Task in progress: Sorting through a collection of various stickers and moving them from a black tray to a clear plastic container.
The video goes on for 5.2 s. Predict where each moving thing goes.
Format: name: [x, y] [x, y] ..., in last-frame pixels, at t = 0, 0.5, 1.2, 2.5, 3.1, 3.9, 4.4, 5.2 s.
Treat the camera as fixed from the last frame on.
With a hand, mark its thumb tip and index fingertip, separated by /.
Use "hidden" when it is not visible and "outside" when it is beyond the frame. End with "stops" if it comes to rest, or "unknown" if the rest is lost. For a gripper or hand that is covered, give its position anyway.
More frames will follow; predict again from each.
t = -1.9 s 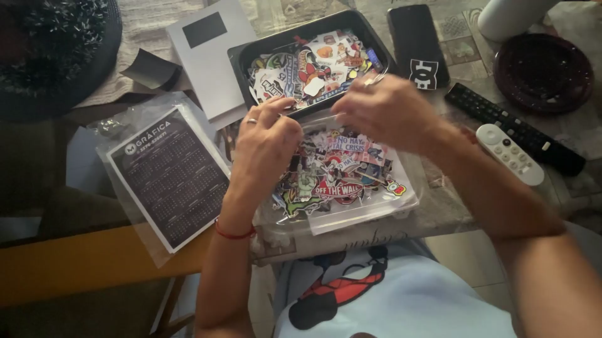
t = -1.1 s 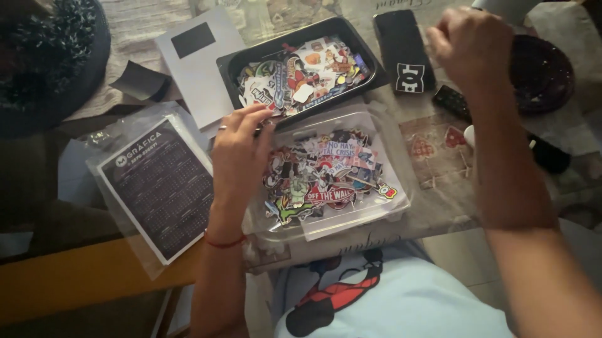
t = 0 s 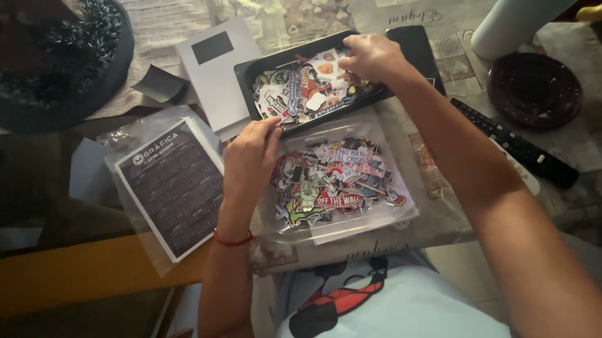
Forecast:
bunch of assorted stickers: [326, 73] [327, 75] [332, 66] [273, 124] [295, 147] [255, 125] [299, 149] [298, 146]
white sticker with orange animal: [325, 69] [325, 72] [329, 62] [284, 125] [299, 150] [259, 123] [307, 151] [327, 138]
square sticker of cat with hat: hidden hidden hidden [307, 149] [309, 172] [279, 138] [317, 172] [315, 167]
round dark green character sticker: hidden hidden hidden [247, 119] [269, 131] [218, 118] [273, 134] [273, 132]
left hand: [280, 131]/[281, 119] [282, 132]/[282, 119] [284, 131]/[282, 120] [282, 139]/[287, 131] [309, 153]/[314, 152] [266, 129]/[268, 121] [312, 156]/[316, 150] [312, 160]/[317, 147]
right hand: [342, 60]/[346, 39] [328, 62]/[336, 53] [326, 66]/[329, 50] [284, 137]/[285, 93] [340, 115]/[340, 115] [337, 141]/[335, 139] [335, 127]/[333, 119] [338, 130]/[340, 128]

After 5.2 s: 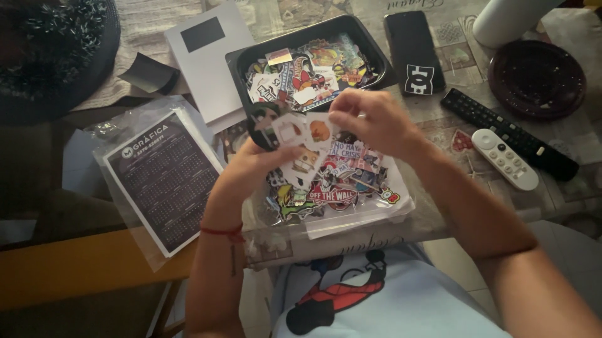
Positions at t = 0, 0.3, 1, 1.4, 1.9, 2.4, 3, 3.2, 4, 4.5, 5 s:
bunch of assorted stickers: [287, 141] [261, 126] [277, 127] [256, 121] [257, 118] [271, 121] [272, 121] [272, 120] [277, 122] [270, 126] [247, 116]
white sticker with orange animal: [320, 131] [332, 131] [332, 152] stops
square sticker of cat with hat: [307, 161] [286, 144] [302, 150] [329, 132] [355, 167] [361, 177] stops
black and white cartoon sticker: hidden hidden hidden [286, 147] [284, 142] [299, 146] [318, 143] [324, 144] [329, 190] stops
orange die-cut sticker: hidden hidden hidden hidden hidden hidden hidden [306, 137] [316, 156] stops
white sticker with pink square drawing: hidden [263, 116] [281, 119] [258, 112] [256, 110] [275, 115] [276, 117] [278, 116] [284, 121] [271, 116] [247, 108]
round dark green character sticker: [263, 125] [233, 112] [251, 116] [230, 112] [227, 110] [245, 114] [245, 116] [247, 115] [255, 118] [246, 113] [218, 107]
left hand: [303, 153]/[309, 140] [276, 139]/[275, 122] [294, 141]/[295, 126] [278, 126]/[273, 107] [273, 123]/[269, 104] [268, 132]/[271, 120] [274, 132]/[277, 118] [277, 134]/[279, 120] [282, 134]/[281, 117] [266, 134]/[269, 122] [254, 123]/[252, 109]
right hand: [332, 122]/[333, 119] [343, 118]/[342, 121] [318, 143]/[321, 142] [341, 125]/[339, 124] [354, 150]/[348, 151] [323, 146]/[330, 144] [337, 142]/[337, 143] [343, 142]/[343, 146] [326, 131]/[326, 125] [335, 117]/[335, 122] [344, 120]/[338, 121]

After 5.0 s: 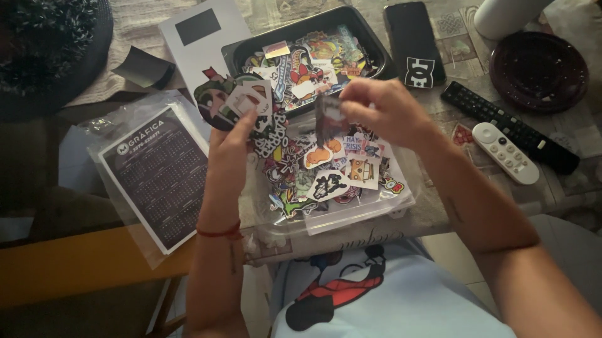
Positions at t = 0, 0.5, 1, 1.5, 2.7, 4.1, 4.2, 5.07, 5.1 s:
bunch of assorted stickers: [245, 111] [241, 108] [254, 113] [301, 137] [252, 113] [264, 124] [252, 119] [306, 152] [307, 152]
dark red and black sticker: [330, 117] [298, 166] [298, 166] [298, 166] [298, 166] [298, 166] [298, 166] hidden hidden
white sticker with pink square drawing: [245, 103] [238, 101] [253, 106] [314, 130] hidden [358, 148] stops
white sticker with brown drawing: [261, 95] [251, 91] hidden hidden [333, 165] [319, 164] stops
round dark green character sticker: [215, 102] [210, 105] [225, 106] [287, 123] [234, 95] [327, 121] [322, 138] hidden hidden
white sticker with black figure: hidden hidden hidden hidden [269, 112] [266, 118] [254, 113] [311, 147] [311, 147]
left hand: [253, 118]/[250, 104] [248, 114]/[243, 99] [270, 115]/[261, 97] [313, 146]/[319, 144] [259, 113]/[267, 110] [261, 120]/[270, 116] [254, 113]/[262, 107] [301, 144]/[313, 132] [299, 143]/[311, 132]
right hand: [344, 115]/[338, 115] [329, 143]/[307, 128] [322, 159]/[307, 159] [318, 135]/[332, 121] [338, 152]/[329, 148] [340, 106]/[337, 95] [329, 135]/[321, 117] [319, 145]/[320, 120] [318, 143]/[320, 121]

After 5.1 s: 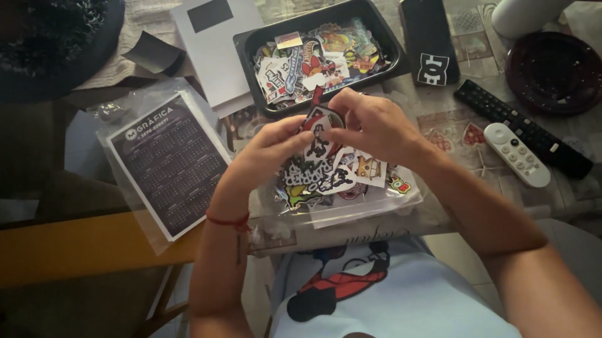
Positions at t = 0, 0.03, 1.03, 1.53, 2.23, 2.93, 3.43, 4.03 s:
bunch of assorted stickers: [315, 146] [315, 145] [316, 140] [317, 140] [297, 117] [306, 118] [318, 132] [286, 115]
white sticker with black figure: [320, 141] [320, 140] [318, 129] [320, 131] [323, 129] [304, 189] stops
red Santa Cruz sticker: hidden hidden hidden hidden [298, 103] [306, 105] [323, 114] [338, 114]
left hand: [310, 137]/[323, 125] [308, 136]/[321, 126] [296, 128]/[304, 108] [306, 132]/[313, 105] [287, 117]/[297, 95] [291, 119]/[299, 97] [306, 133]/[315, 110] [282, 114]/[289, 93]
right hand: [328, 139]/[330, 113] [328, 137]/[330, 115] [323, 136]/[315, 103] [325, 139]/[316, 102] [335, 133]/[337, 126] [336, 120]/[336, 101] [333, 125]/[338, 89] [342, 112]/[332, 105]

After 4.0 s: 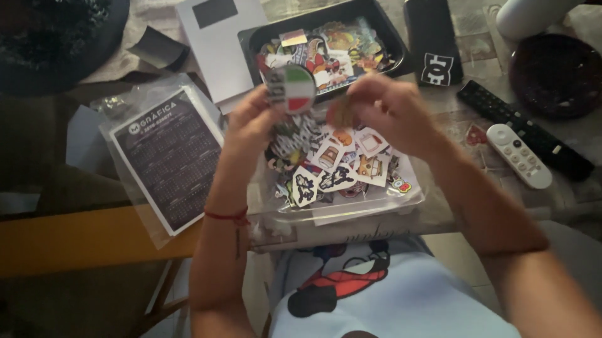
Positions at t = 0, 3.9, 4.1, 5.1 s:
bunch of assorted stickers: [290, 113] [304, 126] [304, 126] [313, 137]
red Santa Cruz sticker: [342, 113] [293, 185] stops
AGV tricolor sticker: [291, 89] [343, 168] stops
black and white diamond logo sticker: hidden [311, 110] [312, 113] [321, 126]
left hand: [286, 112]/[293, 90] [304, 118]/[305, 94] [304, 120]/[306, 94] [310, 136]/[318, 112]
right hand: [345, 111]/[336, 104] [496, 182]/[501, 171] [468, 178]/[478, 166] [342, 118]/[343, 112]

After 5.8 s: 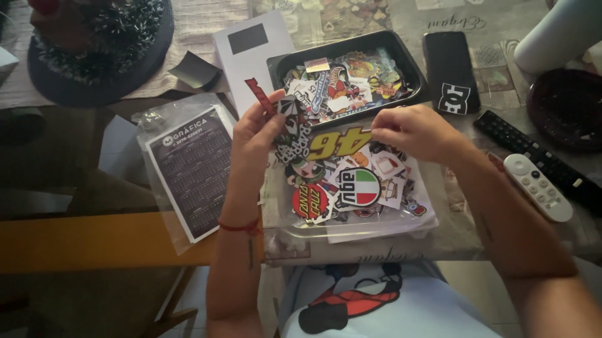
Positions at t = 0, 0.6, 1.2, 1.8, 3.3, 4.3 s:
bunch of assorted stickers: [290, 130] [312, 141] [331, 159] [301, 133] [325, 138] [321, 139]
yellow 46 sticker: [340, 143] [346, 163] stops
black and white diamond logo sticker: [290, 113] [317, 124] [341, 143] [364, 159] [354, 185] [354, 185]
grinning flame head sticker: hidden hidden hidden [301, 124] [369, 120] [384, 194]
red and black graphic sticker: hidden hidden hidden hidden [330, 121] [359, 139]
left hand: [284, 120]/[283, 97] [310, 137]/[313, 110] [326, 153]/[336, 129] [296, 129]/[302, 102] [313, 141]/[320, 117] [309, 135]/[319, 118]
right hand: [375, 134]/[374, 137] [368, 141]/[376, 136] [355, 141]/[357, 134] [371, 158]/[370, 157] [391, 108]/[386, 102] [374, 135]/[373, 134]

